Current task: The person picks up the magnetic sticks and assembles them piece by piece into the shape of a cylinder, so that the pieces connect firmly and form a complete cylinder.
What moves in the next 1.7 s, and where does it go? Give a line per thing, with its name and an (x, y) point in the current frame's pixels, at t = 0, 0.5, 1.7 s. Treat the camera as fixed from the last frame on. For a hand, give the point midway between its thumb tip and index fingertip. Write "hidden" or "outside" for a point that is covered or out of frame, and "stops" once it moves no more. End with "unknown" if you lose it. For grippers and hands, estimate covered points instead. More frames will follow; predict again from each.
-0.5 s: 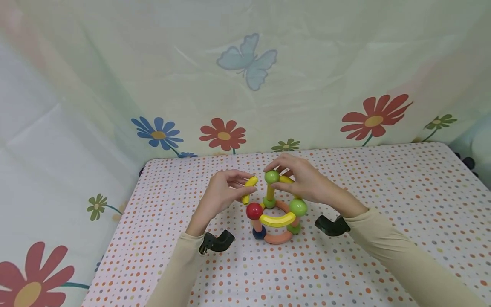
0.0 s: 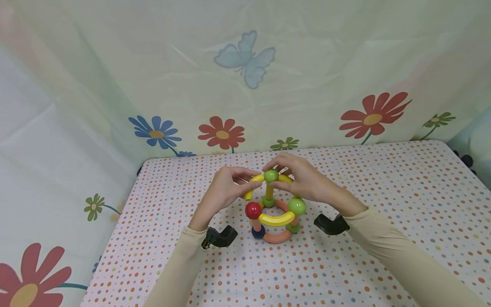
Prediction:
left hand: (270, 181) (268, 179) (258, 192)
right hand: (279, 179) (269, 209) (313, 184)

